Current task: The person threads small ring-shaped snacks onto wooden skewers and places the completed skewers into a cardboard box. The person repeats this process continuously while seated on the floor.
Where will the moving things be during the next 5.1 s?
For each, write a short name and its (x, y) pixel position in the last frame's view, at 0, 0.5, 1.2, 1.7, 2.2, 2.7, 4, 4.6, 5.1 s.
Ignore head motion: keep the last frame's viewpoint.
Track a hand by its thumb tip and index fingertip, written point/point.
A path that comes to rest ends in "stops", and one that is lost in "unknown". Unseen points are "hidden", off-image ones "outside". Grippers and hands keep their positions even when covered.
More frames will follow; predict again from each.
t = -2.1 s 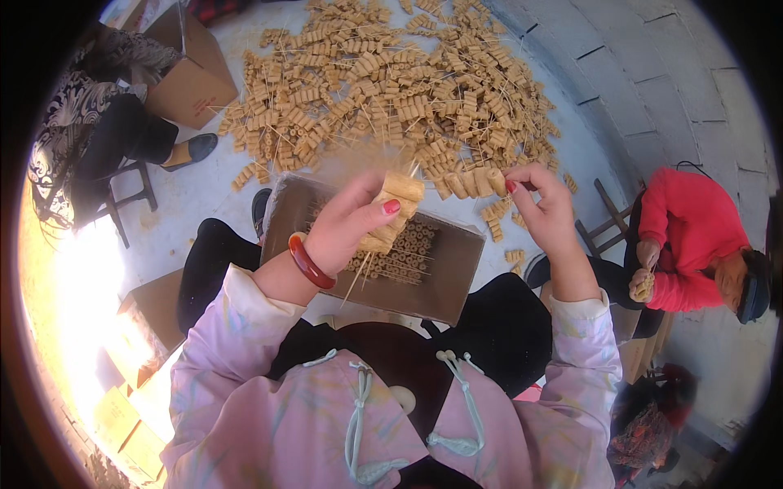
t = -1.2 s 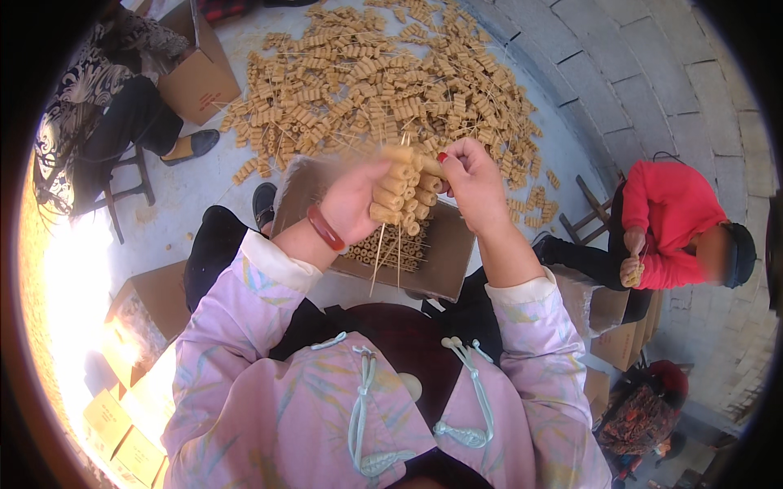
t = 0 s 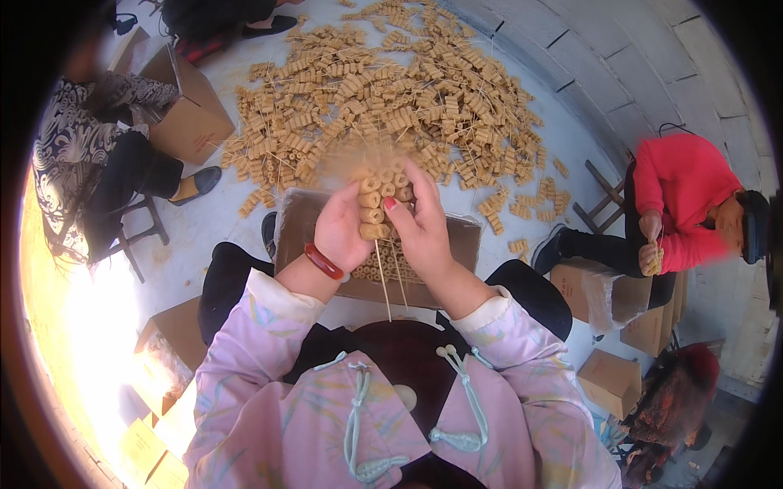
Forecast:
bunch of ring snack skewers: (383, 199) (378, 197) (362, 179) (344, 179) (343, 173) (359, 184) (343, 181) (369, 198) (373, 198)
ring snack skewer: hidden hidden hidden hidden (464, 118) (439, 116) (374, 178) (395, 191) hidden
left hand: (351, 183)/(383, 168) (352, 177)/(382, 167) (336, 169)/(364, 152) (313, 163)/(341, 151) (319, 159)/(347, 153) (332, 168)/(365, 159) (304, 158)/(345, 137) (329, 179)/(370, 159) (339, 185)/(374, 164)
right hand: (390, 201)/(405, 160) (362, 224)/(406, 152) (360, 200)/(385, 132) (418, 141)/(418, 132) (464, 128)/(460, 129) (457, 188)/(448, 187) (395, 264)/(382, 261) (389, 225)/(403, 180) (393, 221)/(407, 175)

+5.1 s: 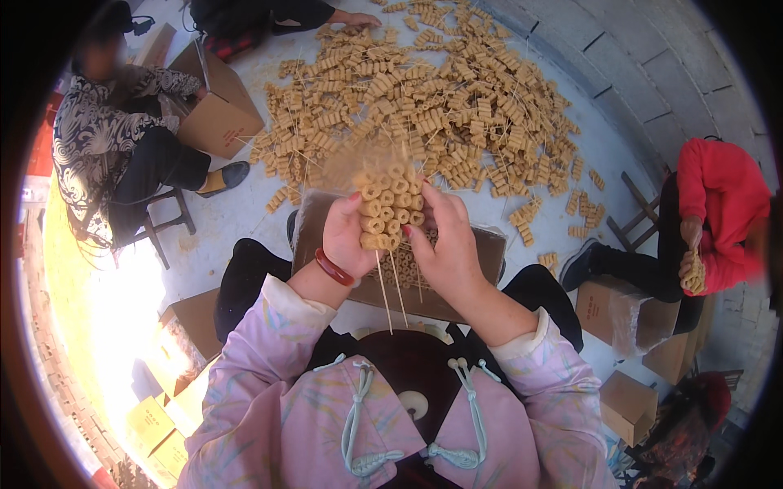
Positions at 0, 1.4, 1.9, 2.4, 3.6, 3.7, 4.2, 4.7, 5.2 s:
bunch of ring snack skewers: (390, 205) (380, 204) (373, 195) (376, 203) (394, 228) (394, 231) (377, 221) (375, 211) (391, 209)
ring snack skewer: hidden hidden (519, 142) (524, 148) (534, 219) (512, 235) (429, 219) (415, 203) (424, 194)
left hand: (354, 191)/(393, 169) (346, 186)/(382, 173) (343, 186)/(374, 175) (350, 197)/(379, 184) (358, 206)/(416, 192) (353, 208)/(417, 193) (334, 196)/(390, 178) (331, 184)/(386, 171) (344, 191)/(390, 174)
right hand: (410, 230)/(426, 183) (474, 142)/(484, 120) (515, 154)/(512, 153) (520, 152)/(519, 155) (551, 231)/(554, 210) (529, 240)/(531, 221) (425, 198)/(426, 178) (414, 165)/(420, 157) (403, 215)/(436, 166)

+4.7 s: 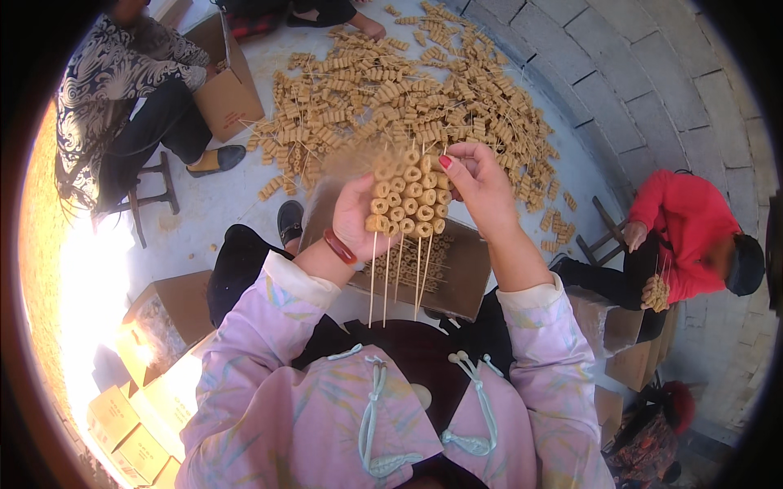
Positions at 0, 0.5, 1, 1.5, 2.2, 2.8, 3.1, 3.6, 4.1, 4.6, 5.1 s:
bunch of ring snack skewers: (401, 198) (418, 197) (413, 199) (415, 197) (413, 212) (406, 204) (407, 204) (408, 213) (409, 209) (408, 197) (409, 194)
left hand: (366, 167)/(414, 164) (379, 175)/(420, 167) (378, 179)/(417, 172) (378, 172)/(421, 164) (387, 190)/(423, 185) (389, 190)/(415, 183) (391, 197)/(417, 185) (384, 199)/(415, 190) (382, 192)/(415, 183) (368, 175)/(416, 173) (365, 168)/(415, 165)
right hand: (445, 162)/(447, 156) (429, 203)/(460, 166) (411, 215)/(457, 169) (425, 205)/(458, 161) (410, 242)/(440, 186) (400, 230)/(431, 182) (404, 232)/(433, 185) (400, 242)/(436, 192) (400, 241)/(440, 187) (413, 237)/(441, 183) (428, 227)/(446, 186)

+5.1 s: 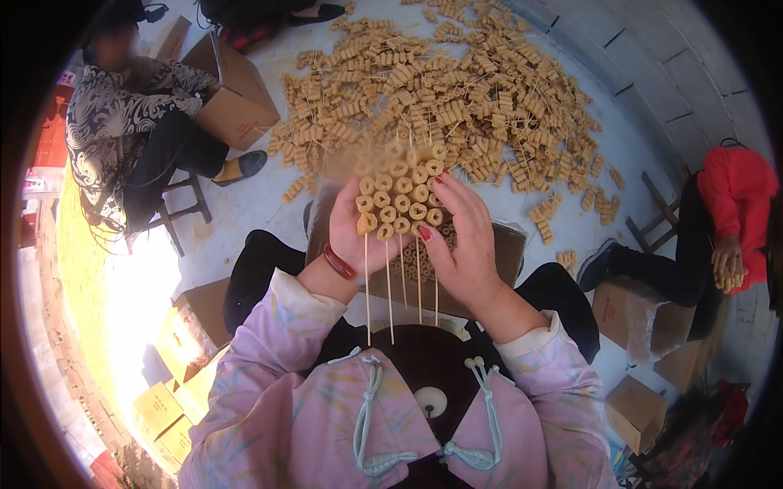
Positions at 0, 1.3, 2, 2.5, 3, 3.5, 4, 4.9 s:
left hand: (350, 171)/(406, 158) (363, 175)/(413, 165) (371, 178)/(416, 171) (374, 182)/(420, 174) (376, 180)/(422, 172) (377, 183)/(418, 174) stops

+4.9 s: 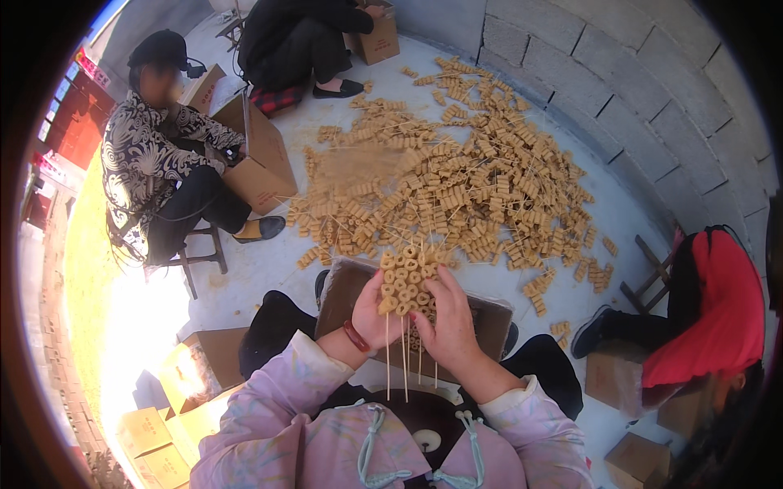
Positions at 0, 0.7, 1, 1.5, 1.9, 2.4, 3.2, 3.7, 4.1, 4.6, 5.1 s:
bunch of ring snack skewers: (407, 281) (407, 280) (398, 277) (398, 281) (403, 283) (406, 281) (399, 300) (406, 309) (410, 300) (408, 307) (412, 306)
left hand: (380, 268)/(417, 261) (382, 269)/(417, 263) (373, 269)/(409, 263) (372, 269)/(404, 261) (374, 269)/(410, 261) (385, 274)/(415, 260) (396, 317)/(410, 287) (396, 306)/(395, 306) (403, 294)/(407, 292) (397, 294)/(392, 295) (405, 317)/(398, 300)
right hand: (415, 315)/(428, 280) (403, 325)/(420, 276) (398, 325)/(416, 277) (398, 322)/(421, 278) (412, 318)/(440, 273) (393, 312)/(437, 262) (411, 325)/(413, 273) (412, 314)/(412, 297) (411, 317)/(415, 286) (427, 321)/(416, 289) (430, 321)/(419, 291)

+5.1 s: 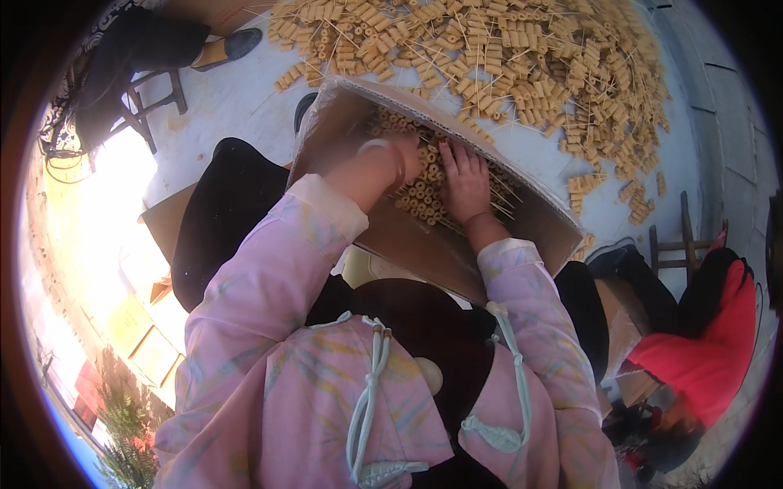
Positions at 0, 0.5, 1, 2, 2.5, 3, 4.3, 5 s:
bunch of ring snack skewers: (429, 159) (437, 171) (443, 174) (446, 177) (442, 174) (442, 183) (440, 176) (431, 181)
left hand: (417, 172)/(410, 145) (422, 169)/(420, 148) (425, 155)/(422, 142) (435, 177)/(419, 156) (414, 181)/(401, 162) (403, 206)/(398, 188) (411, 205)/(407, 181) (425, 148)/(421, 133)
right hand: (449, 184)/(445, 142) (450, 189)/(449, 167) (457, 184)/(463, 165) (459, 197)/(469, 182) (459, 195)/(469, 194) (441, 218)/(452, 221) (458, 181)/(466, 173) (457, 190)/(456, 177)

